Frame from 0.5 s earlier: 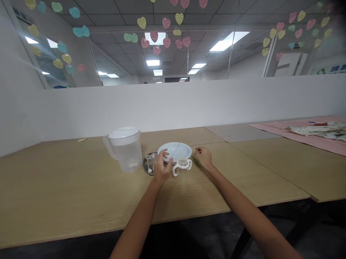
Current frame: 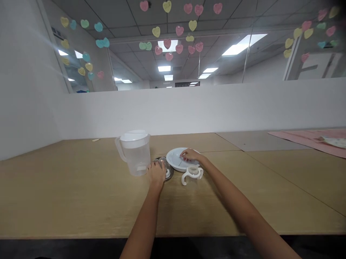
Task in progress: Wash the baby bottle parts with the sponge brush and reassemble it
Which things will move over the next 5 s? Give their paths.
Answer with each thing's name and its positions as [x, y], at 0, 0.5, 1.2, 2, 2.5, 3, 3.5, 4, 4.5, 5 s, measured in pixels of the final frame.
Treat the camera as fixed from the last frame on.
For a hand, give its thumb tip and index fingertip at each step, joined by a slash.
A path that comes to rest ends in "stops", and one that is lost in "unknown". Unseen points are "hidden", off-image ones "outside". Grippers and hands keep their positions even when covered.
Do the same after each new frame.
thin wire straw brush: [180, 161] [185, 155] [187, 159] [181, 141] [181, 142] [180, 151] [177, 154] stops
clear bottle nipple with straw: hidden hidden [169, 154] [176, 160] [176, 160] [178, 161] [178, 161] [175, 162] [173, 163] [176, 160]
left hand: [163, 161]/[159, 165] [162, 162]/[160, 167] [169, 157]/[170, 156] [175, 162]/[179, 162] stops
right hand: [184, 157]/[181, 157] [185, 164]/[185, 165] [185, 160]/[183, 160] [177, 147]/[172, 143] [178, 151]/[173, 150] [174, 143]/[174, 138] [172, 144]/[177, 148] [170, 158]/[176, 161] [172, 153]/[177, 158] [172, 144]/[180, 153]

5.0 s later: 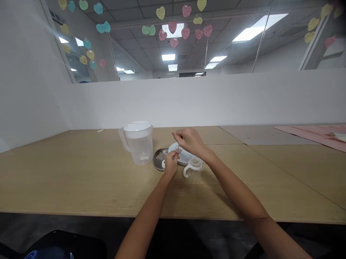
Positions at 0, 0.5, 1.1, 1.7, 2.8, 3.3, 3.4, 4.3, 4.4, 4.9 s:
thin wire straw brush: [178, 145] [203, 126] hidden hidden hidden hidden hidden hidden hidden hidden
clear bottle nipple with straw: [178, 151] [180, 154] [179, 152] [180, 148] [180, 142] [188, 135] [187, 137] [178, 145] [173, 148] [173, 148]
white screw collar ring: [163, 164] [163, 164] [163, 164] [163, 164] hidden [170, 160] [170, 160] [167, 153] [166, 152] [172, 149]
left hand: [178, 152]/[182, 156] [182, 155]/[183, 155] [181, 155]/[182, 155] [178, 154]/[179, 148] [167, 158]/[167, 151] [164, 158]/[163, 150] [164, 158]/[162, 149] unknown
right hand: [174, 135]/[181, 144] [204, 119]/[208, 129] [181, 147]/[184, 150] [181, 149]/[179, 145] [181, 145]/[178, 143] [191, 140]/[185, 138] [191, 142]/[185, 140] [176, 150]/[176, 150] [172, 153]/[171, 151] [171, 147]/[173, 147]

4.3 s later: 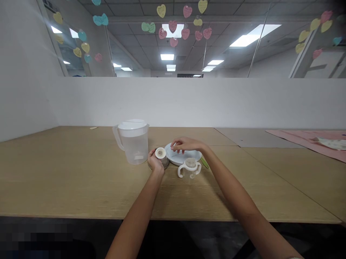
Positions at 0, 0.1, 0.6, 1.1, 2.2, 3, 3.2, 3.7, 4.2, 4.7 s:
clear bottle nipple with straw: [174, 145] [169, 148] [169, 148] [169, 148] hidden [172, 153] [171, 150] stops
white screw collar ring: [162, 153] [162, 152] [168, 148] [168, 149] [170, 152] [172, 155] [170, 153] [168, 147] [168, 154] [170, 152]
right hand: [172, 150]/[172, 150] [167, 153]/[167, 151] [166, 147]/[168, 146] [167, 147]/[170, 147] [166, 146]/[175, 151] [169, 144]/[179, 150] [167, 147]/[178, 151] [170, 146]/[172, 146] [163, 149]/[169, 150] [166, 145]/[174, 150]

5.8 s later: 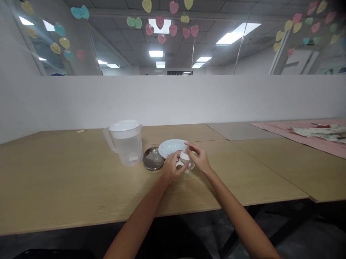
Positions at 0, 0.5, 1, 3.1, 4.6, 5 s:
left hand: [187, 164]/[183, 152] [183, 162]/[181, 151] [185, 162]/[181, 155] [185, 159]/[180, 146] [181, 159]/[178, 146] [179, 156]/[177, 147]
right hand: [187, 150]/[184, 145] [183, 159]/[183, 148] [190, 157]/[186, 148] unknown

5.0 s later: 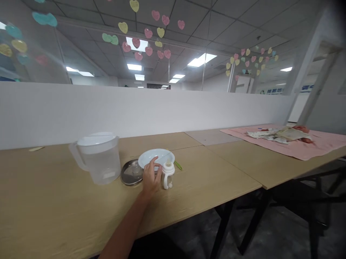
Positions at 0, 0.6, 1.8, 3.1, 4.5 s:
left hand: [159, 167]/[157, 158] [162, 169]/[160, 158] [166, 169]/[165, 165] [142, 163]/[143, 159] unknown

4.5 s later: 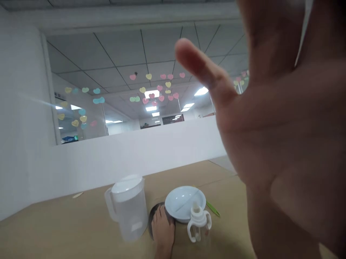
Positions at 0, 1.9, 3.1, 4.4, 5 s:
clear dome bottle cap: hidden hidden [203, 199] [198, 207] [196, 207]

